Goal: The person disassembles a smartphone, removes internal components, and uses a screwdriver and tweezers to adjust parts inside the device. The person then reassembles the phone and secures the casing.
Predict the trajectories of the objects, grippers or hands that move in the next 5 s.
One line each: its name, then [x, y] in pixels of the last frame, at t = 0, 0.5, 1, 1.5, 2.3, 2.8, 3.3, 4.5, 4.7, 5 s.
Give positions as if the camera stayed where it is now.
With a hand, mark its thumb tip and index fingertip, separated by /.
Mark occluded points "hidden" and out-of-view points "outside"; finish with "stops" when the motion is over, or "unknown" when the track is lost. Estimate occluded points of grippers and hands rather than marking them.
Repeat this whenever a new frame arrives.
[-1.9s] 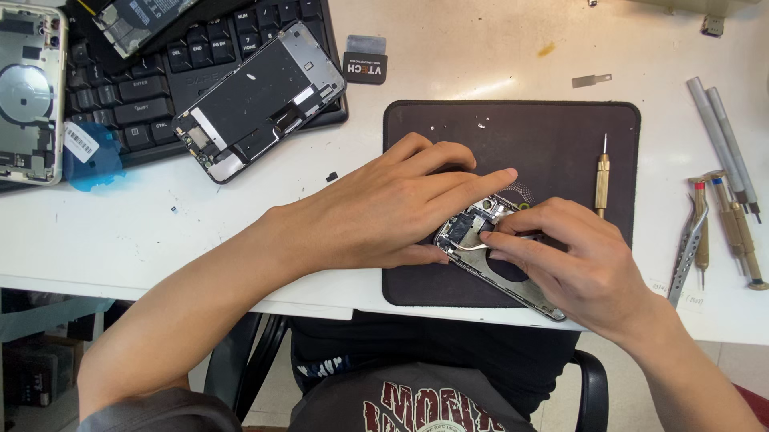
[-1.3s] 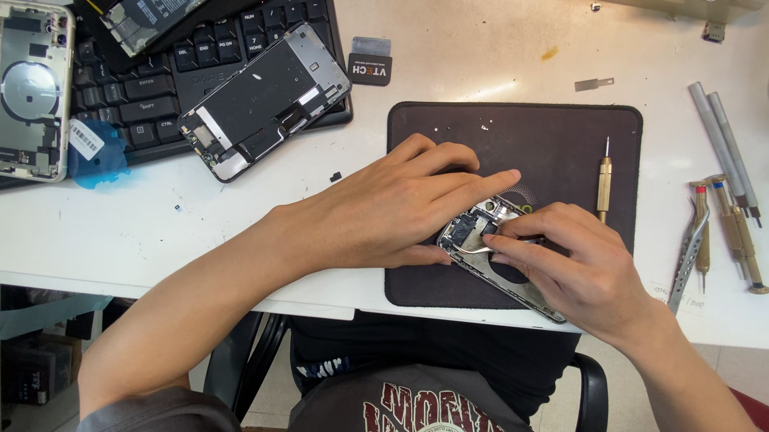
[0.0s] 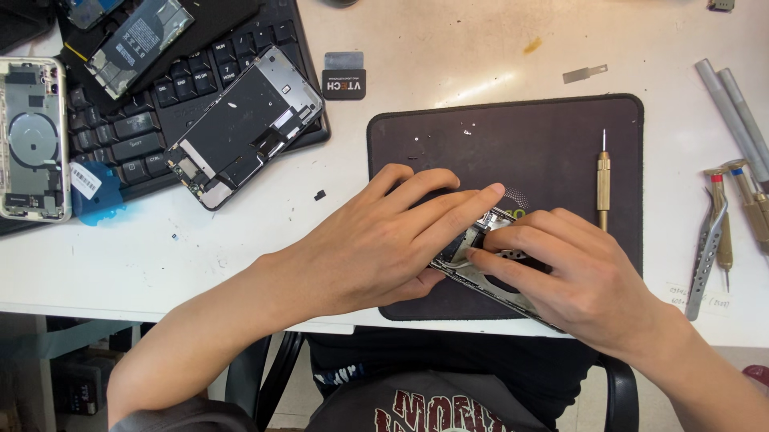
silver phone housing with round cutout: [497, 265] [494, 266] [512, 272] [536, 295] [565, 330] [550, 331] [521, 330] [513, 321] [507, 315] [514, 305]
curved steel tweezers: [511, 254] [507, 256] [538, 315] outside hidden hidden hidden hidden hidden hidden
left hand: [437, 279]/[494, 194] [434, 275]/[504, 194] [452, 258]/[524, 236] [442, 262]/[549, 236] [468, 262]/[558, 320] [452, 257]/[555, 323] [449, 258]/[548, 326] [458, 253]/[587, 273] [445, 255]/[585, 244] [442, 260]/[569, 225]
right hand: [499, 271]/[476, 251] [491, 279]/[475, 252] [596, 346]/[562, 307] [736, 264]/[763, 247] unknown

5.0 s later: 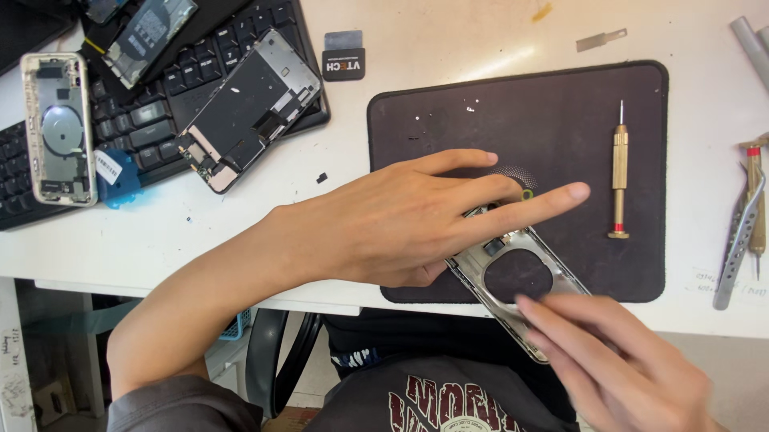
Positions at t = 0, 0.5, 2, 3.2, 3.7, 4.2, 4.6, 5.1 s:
silver phone housing with round cutout: [520, 282] [518, 273] [521, 269] [525, 265] [508, 278] [507, 281] stops
curved steel tweezers: hidden [492, 281] [488, 299] [520, 286] [521, 266] [518, 270] [510, 264] [516, 264]
left hand: [451, 236]/[578, 195] [435, 273]/[536, 179] [446, 255]/[531, 187] [453, 252]/[534, 194] [457, 243]/[530, 193] [456, 245]/[528, 193] [451, 253]/[521, 182] [458, 239]/[523, 179]
right hand: [547, 331]/[543, 297] [488, 298]/[474, 260] [491, 308]/[465, 263] [514, 295]/[494, 272] [509, 278]/[497, 256] [505, 282]/[491, 258] [501, 283]/[485, 255] [502, 283]/[485, 254]

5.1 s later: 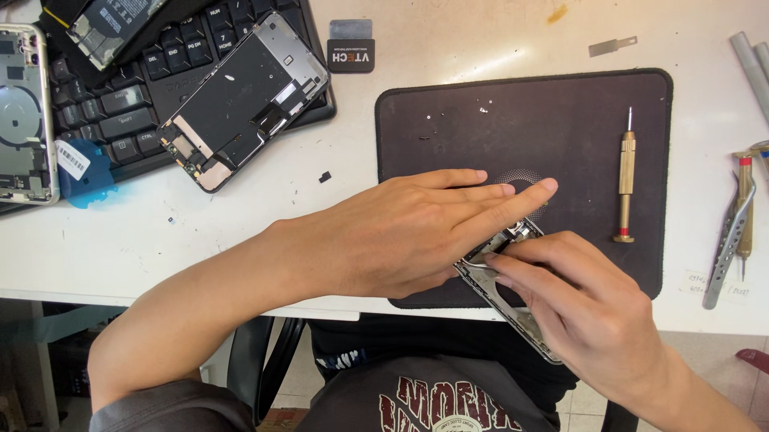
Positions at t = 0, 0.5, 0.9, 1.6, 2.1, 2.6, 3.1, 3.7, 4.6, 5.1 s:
silver phone housing with round cutout: [519, 288] [517, 287] [517, 287] [521, 282] [522, 284] [520, 282] [525, 280] [542, 276] stops
curved steel tweezers: [526, 266] [523, 265] [523, 267] [487, 271] [490, 274] [494, 278] [524, 310] [537, 323] [740, 282] [733, 282]
small flex cable with metal bracket: hidden hidden hidden hidden hidden hidden hidden hidden [492, 4] outside
left hand: [469, 241]/[547, 182] [457, 245]/[545, 179] [454, 248]/[547, 180] [458, 259]/[551, 182] [452, 266]/[550, 182] [449, 277]/[548, 184] [458, 294]/[565, 188] [528, 308]/[503, 320] [474, 12]/outside [435, 111]/[457, 32]
right hand: [510, 286]/[497, 257] [511, 286]/[497, 257] [512, 287]/[495, 258] [520, 294]/[497, 256] [508, 288]/[498, 257] [519, 297]/[504, 261] [550, 317]/[537, 294] [572, 343]/[554, 315] [738, 284]/[751, 263] [726, 275]/[747, 255]

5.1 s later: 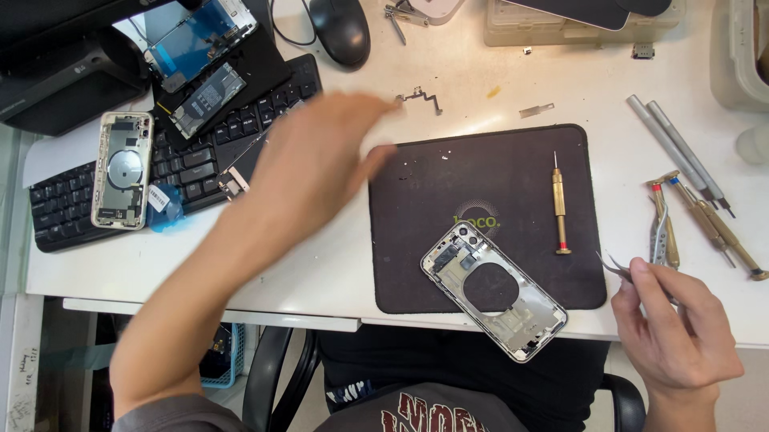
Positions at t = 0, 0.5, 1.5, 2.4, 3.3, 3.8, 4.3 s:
curved steel tweezers: [637, 281] [574, 266] [508, 268] [469, 286] [477, 282] [502, 284] [533, 287]
left hand: [387, 158]/[393, 113] [445, 303]/[435, 267] [442, 292]/[441, 254] [439, 290]/[430, 261] [431, 287]/[422, 263] [428, 276]/[418, 252] [429, 277]/[423, 256]
right hand: [634, 278]/[637, 257] [575, 271]/[582, 246] [492, 276]/[494, 245] [458, 280]/[471, 256] [469, 279]/[471, 251] [498, 275]/[499, 247] [523, 293]/[526, 262]

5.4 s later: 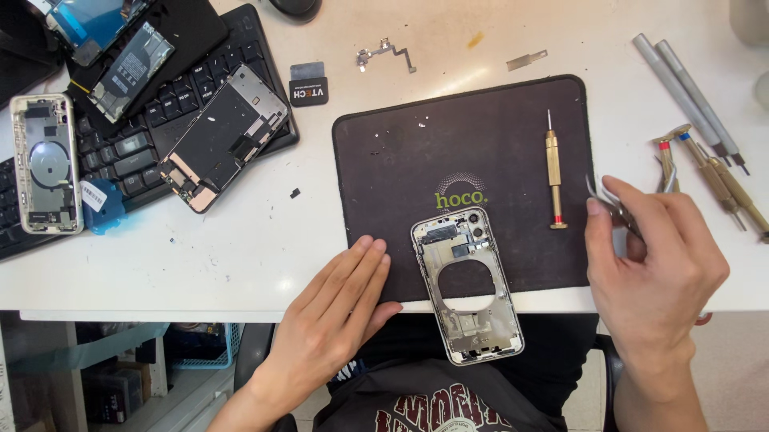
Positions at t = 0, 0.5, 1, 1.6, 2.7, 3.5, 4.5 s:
curved steel tweezers: [619, 212] [620, 205] [615, 207] [617, 208] [624, 228] stops
brass screwdriver with plain cap: [738, 196] [738, 196] [738, 196] [738, 196] [738, 196] [762, 216] [480, 242]
left hand: [394, 305]/[383, 260] [455, 283]/[445, 249] [457, 270]/[453, 245] [450, 259]/[446, 246] [438, 257]/[415, 260] [437, 280]/[438, 253] [434, 282]/[425, 227]
right hand: [598, 207]/[614, 179] [603, 200]/[616, 180] [600, 204]/[616, 182] [602, 205]/[618, 183] [694, 213]/[712, 197] [759, 210]/outside [498, 245]/[498, 222]

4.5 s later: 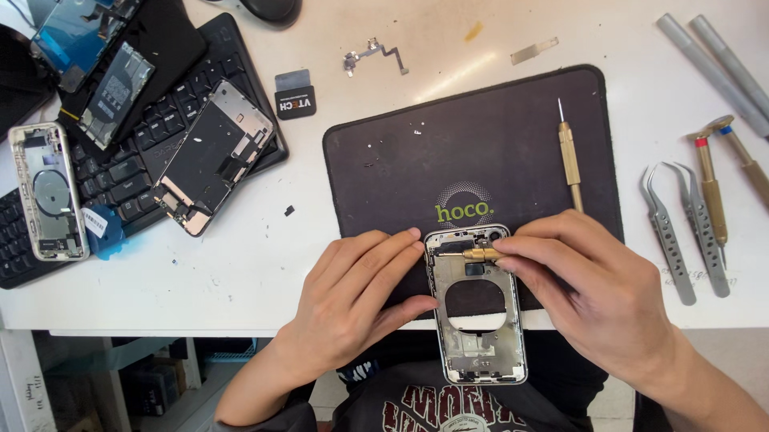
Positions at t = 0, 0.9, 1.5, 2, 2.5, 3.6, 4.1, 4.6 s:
brass screwdriver with plain cap: [487, 254] [478, 246] [478, 245] [480, 245] [480, 245] [475, 252] [475, 254] [468, 262]
right hand: [503, 264]/[502, 238] [492, 259]/[490, 235] [488, 256]/[488, 237] [484, 254]/[491, 242] [478, 253]/[482, 237] [475, 258]/[476, 242] [481, 253]/[497, 239] [476, 262]/[486, 248]

